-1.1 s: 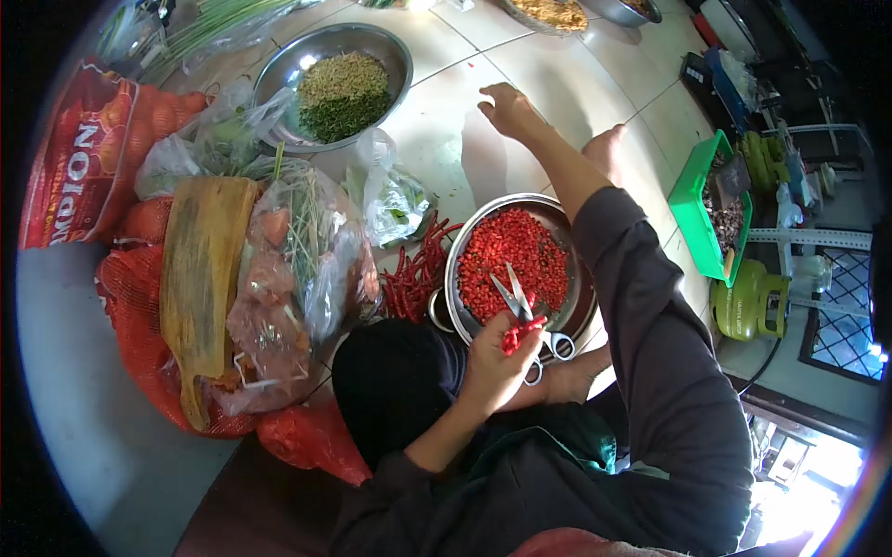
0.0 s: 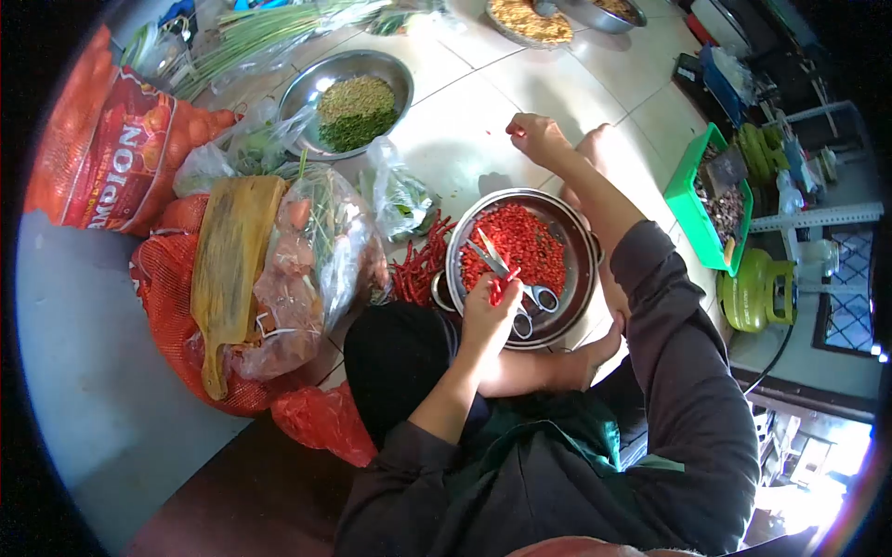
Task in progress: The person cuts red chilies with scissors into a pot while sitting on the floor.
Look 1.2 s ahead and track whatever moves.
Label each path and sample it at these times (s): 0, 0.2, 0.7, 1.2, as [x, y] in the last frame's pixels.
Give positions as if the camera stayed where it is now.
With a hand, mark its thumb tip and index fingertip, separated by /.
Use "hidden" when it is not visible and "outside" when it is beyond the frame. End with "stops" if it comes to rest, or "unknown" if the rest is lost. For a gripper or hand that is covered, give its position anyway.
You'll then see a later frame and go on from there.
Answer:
right hand: [513, 137]/[508, 129] [513, 145]/[509, 135] [488, 136]/[486, 135] [529, 176]/[528, 169]

